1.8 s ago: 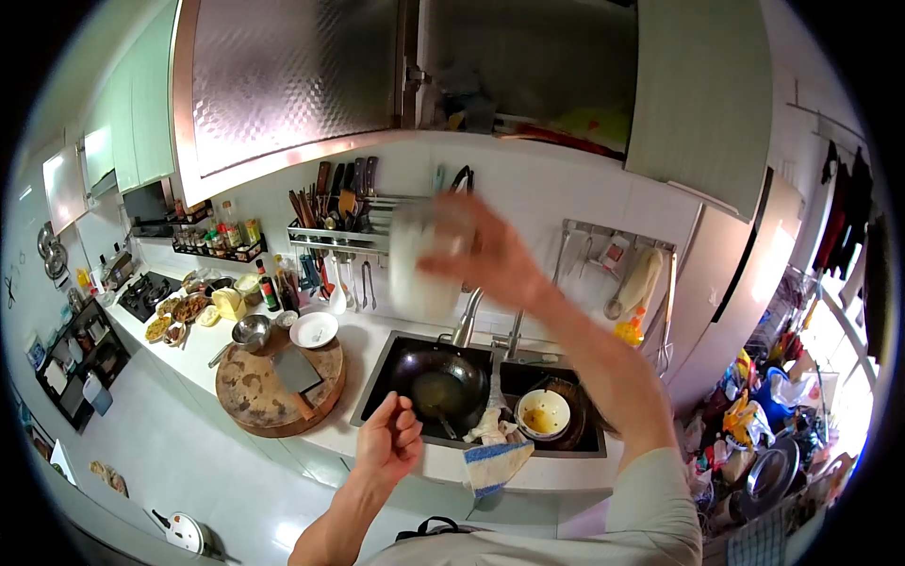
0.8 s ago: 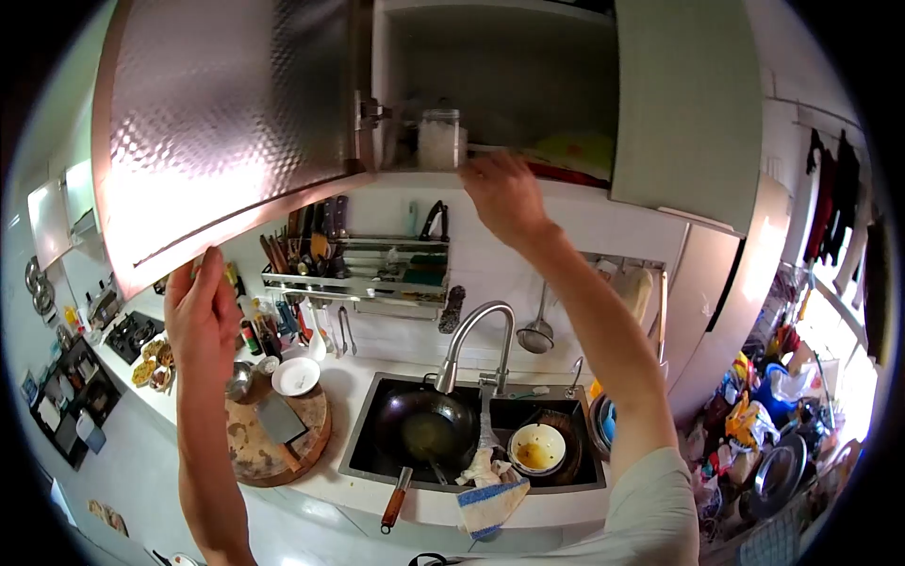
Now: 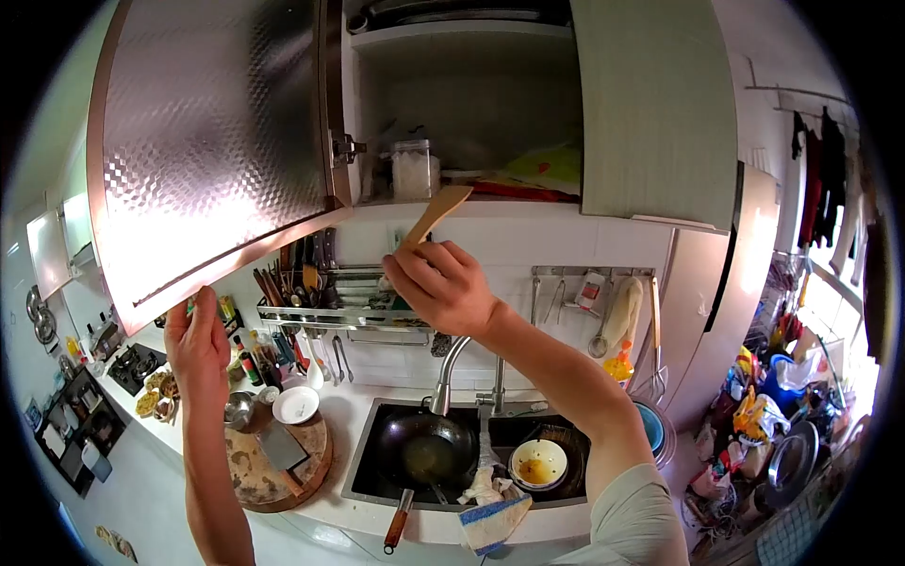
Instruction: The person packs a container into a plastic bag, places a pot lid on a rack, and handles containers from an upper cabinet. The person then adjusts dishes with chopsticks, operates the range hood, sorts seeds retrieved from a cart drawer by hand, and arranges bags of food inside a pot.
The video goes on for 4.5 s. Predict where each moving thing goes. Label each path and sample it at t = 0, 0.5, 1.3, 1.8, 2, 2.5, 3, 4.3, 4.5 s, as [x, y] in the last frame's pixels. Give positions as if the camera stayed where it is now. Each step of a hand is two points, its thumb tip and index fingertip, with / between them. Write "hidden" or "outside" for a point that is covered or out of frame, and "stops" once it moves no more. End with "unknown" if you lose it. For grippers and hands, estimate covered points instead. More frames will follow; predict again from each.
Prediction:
green cabinet door with metallic lining: [216, 141] [220, 161] [404, 141] [436, 157] [442, 168] [390, 175] [390, 175] hidden hidden
small wooden spatula: [436, 216] [473, 185] hidden hidden hidden hidden hidden hidden hidden
left hand: [203, 291]/[206, 276] [214, 292]/[219, 292] [384, 276]/[383, 248] [505, 246]/[507, 218] [504, 270]/[499, 233] [364, 507]/[370, 507] outside outside outside
right hand: [411, 282]/[395, 263] [478, 167]/[466, 147] [457, 236]/[453, 216] [530, 418]/[525, 412] [525, 441]/[519, 438] [425, 533]/[421, 530] [250, 548]/[248, 548] [148, 504]/[150, 509] [151, 502]/[152, 508]

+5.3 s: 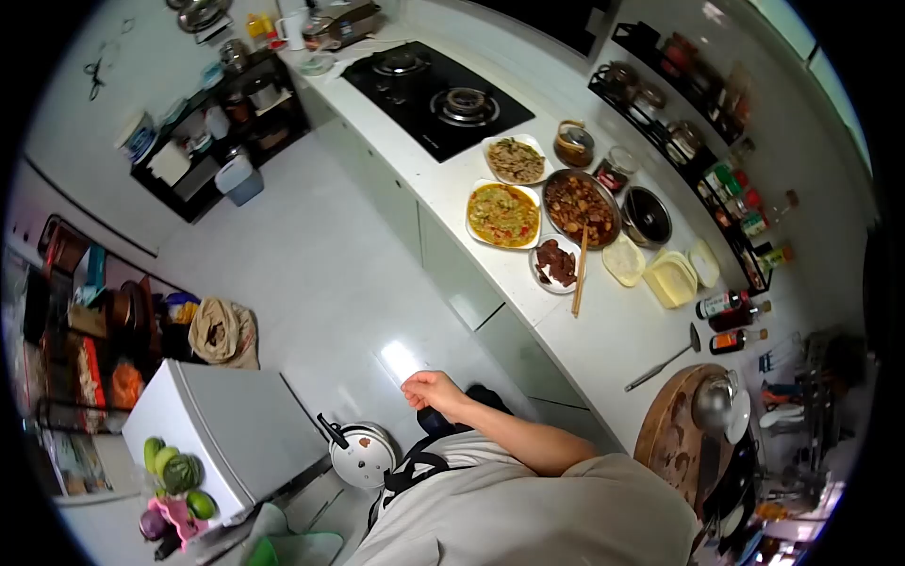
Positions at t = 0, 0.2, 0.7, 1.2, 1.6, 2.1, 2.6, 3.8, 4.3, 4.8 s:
pair of wooden chopsticks: [580, 270] [580, 270] [580, 270] [583, 265] [582, 276] [613, 294] [609, 301] stops
left hand: [352, 456]/[360, 462] [344, 443]/[352, 449] [348, 307]/[352, 310] [471, 226]/[474, 231] [479, 233]/[483, 238] [485, 237]/[488, 242] [487, 237]/[490, 243] [441, 239]/[440, 251] [313, 192]/[317, 195] [272, 144]/[276, 146]
right hand: [406, 384]/[404, 390] [409, 341]/[407, 347] [434, 218]/[427, 224] [577, 289]/[588, 285] [576, 297]/[587, 294] [589, 307]/[590, 312] [588, 313]/[591, 319] [558, 223]/[566, 217] [337, 170]/[341, 164] [302, 129]/[307, 127]

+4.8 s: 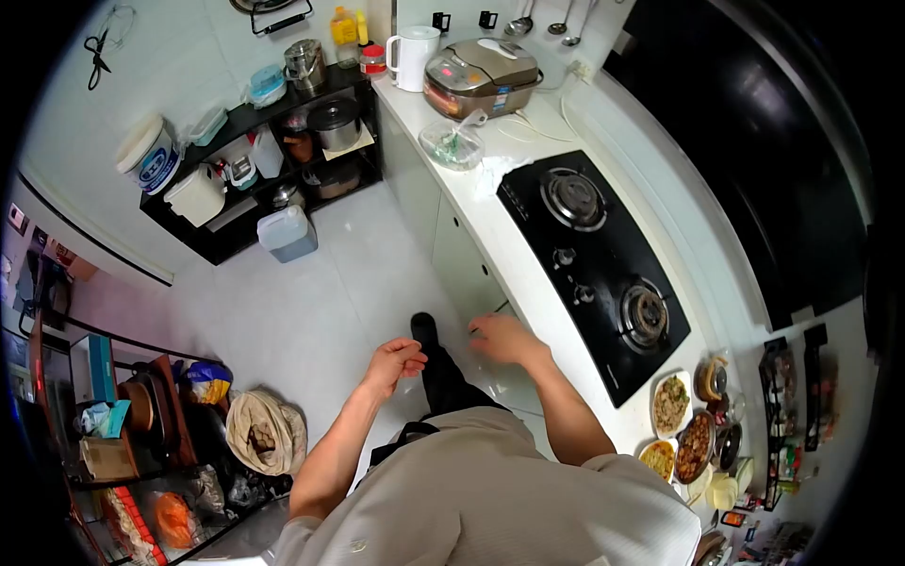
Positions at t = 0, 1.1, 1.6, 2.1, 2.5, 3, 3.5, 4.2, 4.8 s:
food container in a knotted plastic bag: [452, 143] [432, 153] [325, 170] [233, 191] [272, 143] [382, 119] [317, 145] [145, 242] [85, 256]
left hand: [415, 344]/[419, 346] [417, 141]/[419, 157] [301, 157]/[311, 166] [211, 182]/[227, 184] [254, 132]/[275, 131] [366, 96]/[392, 100] [288, 125]/[310, 128] [125, 244]/[139, 240] [70, 277]/[78, 264]
right hand: [476, 342]/[475, 326] [441, 146]/[452, 144] [337, 152]/[336, 154] [245, 177]/[243, 181] [295, 122]/[306, 123] [555, 22]/[568, 24] [350, 132]/[346, 143] [153, 233]/[155, 234] [89, 242]/[91, 248]

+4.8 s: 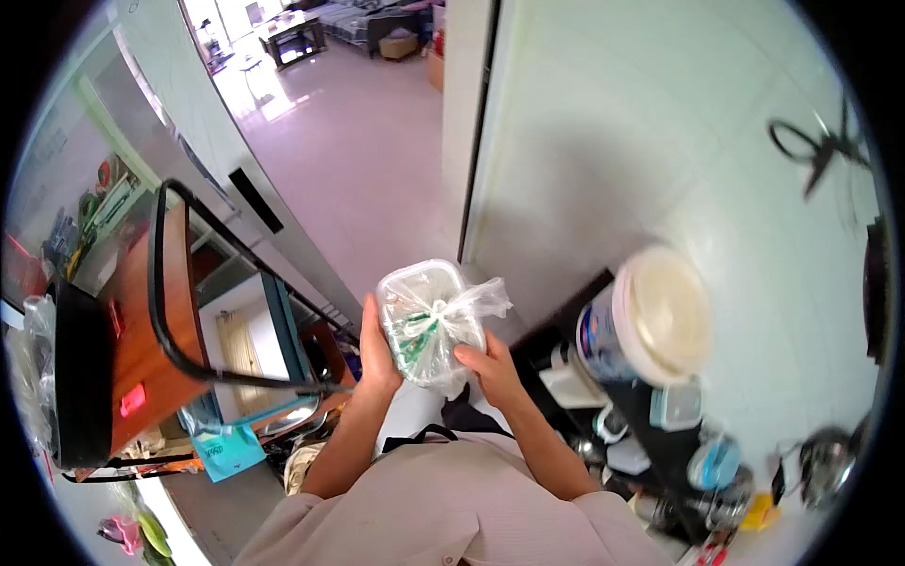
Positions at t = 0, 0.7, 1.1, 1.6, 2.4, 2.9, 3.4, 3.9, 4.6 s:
food container in a knotted plastic bag: [430, 323] [331, 92] [306, 73] [314, 42] outside outside outside outside outside
left hand: [366, 297]/[406, 289] [316, 123]/[320, 125] [287, 106]/[290, 108] [291, 65]/[300, 66] [358, 14]/[362, 17] [382, 4]/[385, 10] outside/[401, 3] outside outside
right hand: [461, 350]/[453, 326] [360, 128]/[357, 133] [323, 99]/[319, 104] [319, 57]/[317, 65] [366, 22]/[368, 26] [392, 5]/[394, 7] [404, 1]/[406, 3] outside/[429, 0] [457, 8]/[467, 6]

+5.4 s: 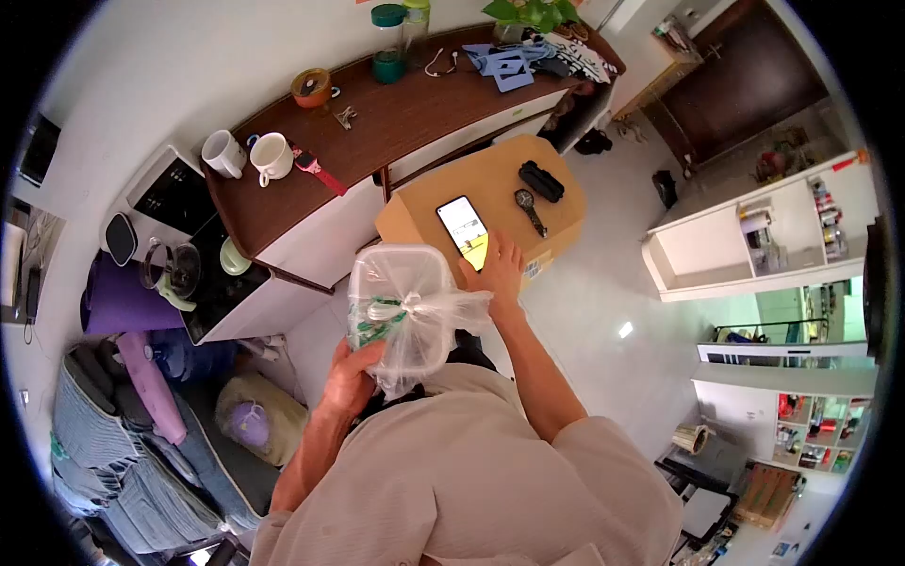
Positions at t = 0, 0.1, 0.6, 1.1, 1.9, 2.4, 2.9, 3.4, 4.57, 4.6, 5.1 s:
food container in a knotted plastic bag: [402, 311] [389, 308] [378, 234] [410, 114] [463, 98] [466, 135] hidden hidden hidden hidden hidden
left hand: [378, 345]/[387, 322] [372, 343]/[381, 321] [374, 262]/[381, 247] [390, 136]/[391, 136] [412, 136]/[400, 126] [538, 369]/[540, 372] [570, 420]/[570, 428] [640, 476]/[637, 479] [740, 415]/[737, 412] [742, 413]/[739, 409] [763, 378]/[763, 380]
right hand: [464, 262]/[493, 231] [473, 272]/[496, 244] [447, 310]/[449, 299] [474, 298]/[475, 289] [528, 291]/[523, 281] [514, 391]/[515, 384] [569, 445]/[569, 439] [639, 483]/[638, 477] [733, 414]/[731, 411] [735, 412]/[733, 409] [759, 392]/[757, 388]

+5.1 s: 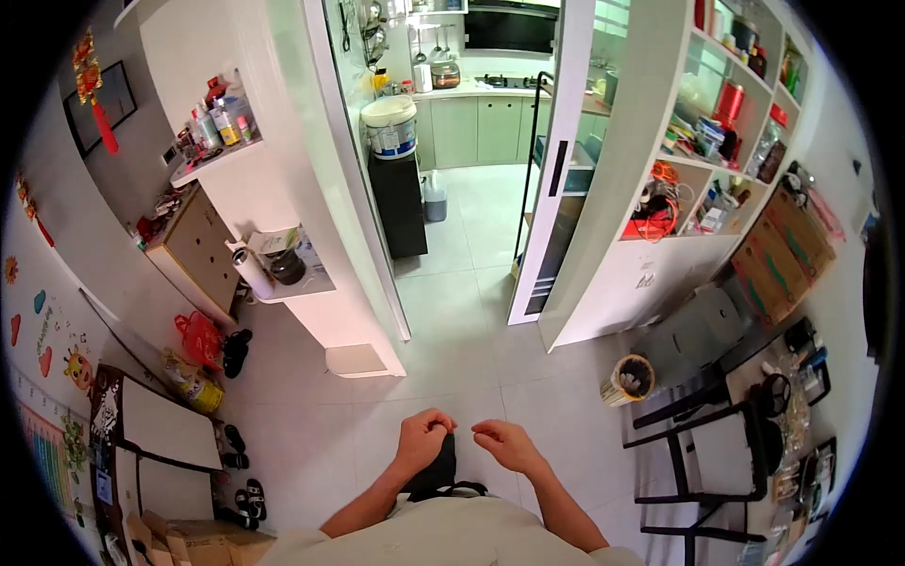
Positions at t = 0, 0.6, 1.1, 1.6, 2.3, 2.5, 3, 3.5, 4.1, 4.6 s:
left hand: [442, 425]/[451, 423] [449, 232]/[455, 240] [446, 162]/[445, 159] [462, 123]/[466, 120] [482, 85]/[481, 84] [486, 82]/[485, 80] [488, 82]/[490, 81] [506, 68]/[507, 67] [508, 56]/[508, 55] [510, 55]/[509, 54]
right hand: [476, 437]/[474, 429] [464, 259]/[465, 260] [435, 190]/[432, 192] [440, 160]/[439, 161] [454, 124]/[455, 126] [461, 109]/[460, 111] [500, 93]/[500, 94] [520, 56]/[520, 54] [513, 17]/[515, 14] [508, 14]/[510, 10]

